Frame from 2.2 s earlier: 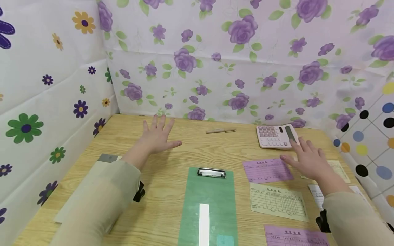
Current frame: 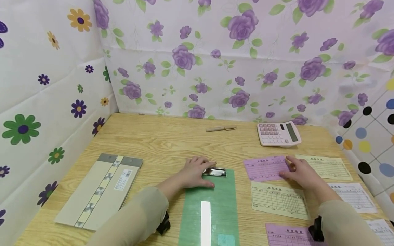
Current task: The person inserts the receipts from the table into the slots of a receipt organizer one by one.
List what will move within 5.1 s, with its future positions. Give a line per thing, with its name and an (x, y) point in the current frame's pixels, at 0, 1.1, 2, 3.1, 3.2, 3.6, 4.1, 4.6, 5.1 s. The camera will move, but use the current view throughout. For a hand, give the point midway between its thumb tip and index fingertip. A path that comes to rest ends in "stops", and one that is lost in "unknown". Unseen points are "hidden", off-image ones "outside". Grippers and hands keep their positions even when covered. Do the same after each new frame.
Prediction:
purple receipt: (268, 169) (267, 168) (270, 165) (267, 169) (264, 173) (250, 188) (233, 200) (217, 205) (214, 203)
right hand: (277, 163) (276, 165) (278, 159) (276, 162) (274, 165) (257, 178) (240, 189) (226, 194) (223, 194)

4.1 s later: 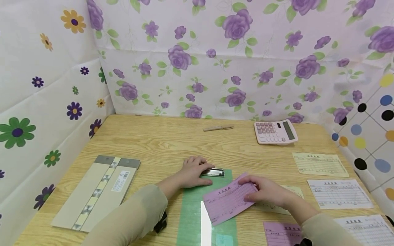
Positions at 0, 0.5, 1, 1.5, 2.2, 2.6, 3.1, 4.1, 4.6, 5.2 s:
purple receipt: (230, 199) (215, 204) (212, 203) (210, 201) (208, 196) (208, 195) (208, 190) (207, 182) stops
left hand: (212, 173) (211, 170) (211, 170) (211, 170) (211, 165) stops
right hand: (238, 188) (224, 193) (221, 194) (220, 192) (219, 192) (219, 192) (219, 187) (218, 179) (218, 178) (227, 177)

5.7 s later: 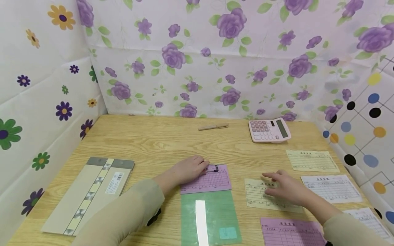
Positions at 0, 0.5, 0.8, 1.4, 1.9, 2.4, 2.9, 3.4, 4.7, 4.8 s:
yellow receipt: (273, 195) (273, 195) (273, 195) (271, 193) (271, 192) (269, 187) (269, 184) (262, 176) (206, 194) (206, 194)
right hand: (258, 181) (280, 189) (281, 192) (280, 190) (279, 189) (279, 182) (281, 176) (274, 169) (218, 183) (217, 182)

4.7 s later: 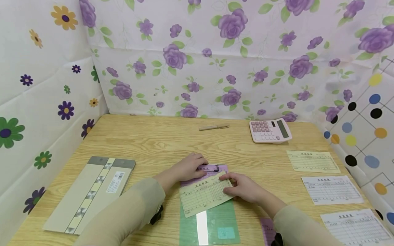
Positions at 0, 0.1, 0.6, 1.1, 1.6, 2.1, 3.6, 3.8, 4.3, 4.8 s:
yellow receipt: (207, 194) (207, 193) (205, 189) (206, 187) (205, 180) stops
purple receipt: (269, 232) (269, 232) (269, 232) (269, 232) (269, 232) (269, 232) (269, 232) (269, 232) (288, 233) (280, 227)
right hand: (218, 183) (218, 182) (216, 181) (216, 180) (217, 176) (217, 173) (249, 188) (263, 196) (273, 203) (265, 190)

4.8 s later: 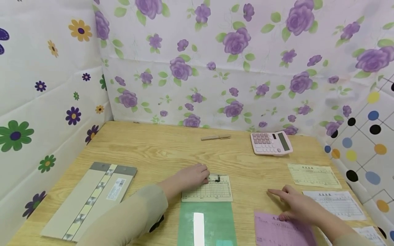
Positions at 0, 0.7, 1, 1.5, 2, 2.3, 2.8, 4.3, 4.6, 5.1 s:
purple receipt: (285, 230) (281, 224) (283, 224) (281, 223) (281, 218) (280, 218) (280, 218) (273, 202) (271, 197) (246, 196)
right hand: (267, 202) (285, 216) (285, 217) (286, 219) (289, 216) (288, 215) (288, 215) (284, 191) (282, 186) (258, 186)

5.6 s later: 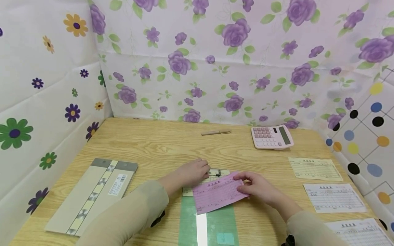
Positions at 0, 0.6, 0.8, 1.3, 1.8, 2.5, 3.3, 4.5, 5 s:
purple receipt: (220, 193) (208, 195) (208, 194) (207, 191) (206, 184) stops
right hand: (232, 182) (220, 186) (220, 185) (220, 185) (219, 180) (221, 180) (253, 171) (324, 166) (320, 171)

